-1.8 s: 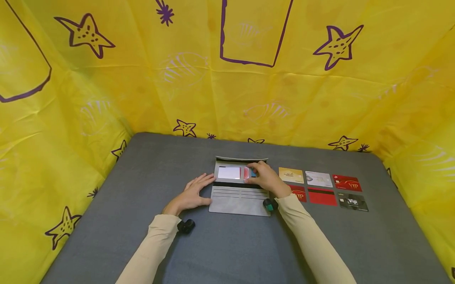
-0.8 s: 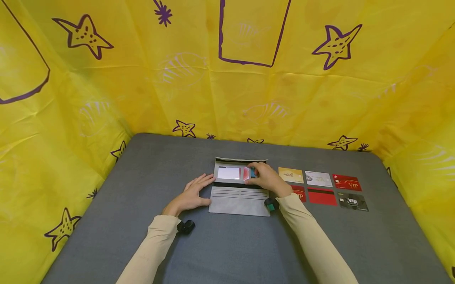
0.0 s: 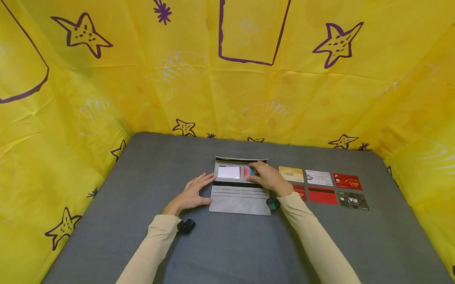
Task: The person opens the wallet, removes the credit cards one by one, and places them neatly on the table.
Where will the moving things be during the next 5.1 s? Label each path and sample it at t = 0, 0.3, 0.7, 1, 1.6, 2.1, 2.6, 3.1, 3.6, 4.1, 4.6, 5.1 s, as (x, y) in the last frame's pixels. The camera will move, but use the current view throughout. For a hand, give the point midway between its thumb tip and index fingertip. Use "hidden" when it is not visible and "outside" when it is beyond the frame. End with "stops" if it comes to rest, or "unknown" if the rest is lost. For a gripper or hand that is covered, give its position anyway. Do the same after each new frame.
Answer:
white card with red circles: (246, 172) (247, 172) (247, 172) (247, 172) (247, 173) (247, 173) (246, 173) (246, 173) (247, 173) (251, 174) (253, 176) (255, 175)
right hand: (245, 174) (244, 174) (245, 174) (246, 175) (244, 176) (246, 175) (247, 175) (247, 175) (247, 175) (255, 177) (260, 180) (256, 181)

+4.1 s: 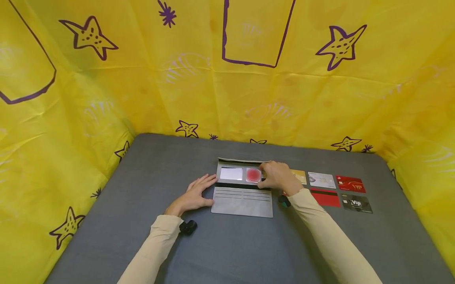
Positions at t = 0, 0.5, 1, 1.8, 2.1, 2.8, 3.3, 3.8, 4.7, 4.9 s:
white card with red circles: (254, 175) (256, 178) (257, 177) (261, 177) (265, 181) (279, 198) (285, 213) (294, 213) stops
right hand: (257, 178) (262, 181) (259, 182) (268, 177) (273, 181) (286, 199) (293, 212) (303, 212) stops

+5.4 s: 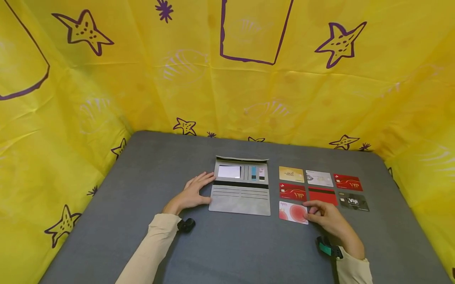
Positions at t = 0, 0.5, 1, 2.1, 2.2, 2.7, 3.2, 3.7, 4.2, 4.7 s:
right hand: (302, 213) (302, 211) (298, 207) (266, 182) (263, 181) (261, 177) stops

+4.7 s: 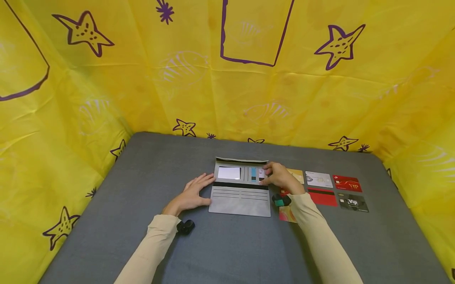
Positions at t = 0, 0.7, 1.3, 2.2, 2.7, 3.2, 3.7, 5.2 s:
white card with black stripe: (262, 174) (262, 173) (263, 174) (268, 175) (268, 174) (270, 177) (277, 179) (318, 210)
right hand: (259, 177) (260, 177) (261, 174) (272, 175) (269, 177) (273, 180) (282, 182) (326, 214)

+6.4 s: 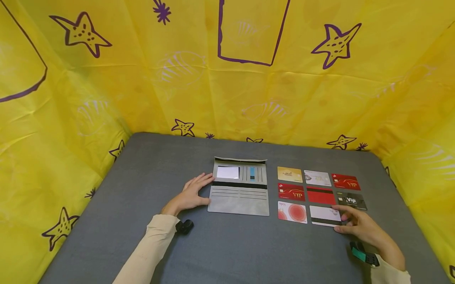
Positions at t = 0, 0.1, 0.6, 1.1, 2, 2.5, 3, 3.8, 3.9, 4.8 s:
right hand: (333, 221) (333, 221) (333, 220) (329, 215) (301, 195) (287, 187) (271, 182) (251, 177) stops

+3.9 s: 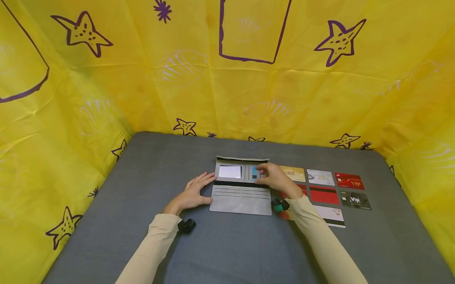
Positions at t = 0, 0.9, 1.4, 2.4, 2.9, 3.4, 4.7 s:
blue card with dark stripe: (255, 172) (255, 172) (255, 172) (256, 172) (258, 172) (260, 173) (272, 175)
right hand: (253, 176) (253, 175) (253, 174) (252, 176) (256, 175) (262, 176) (281, 177)

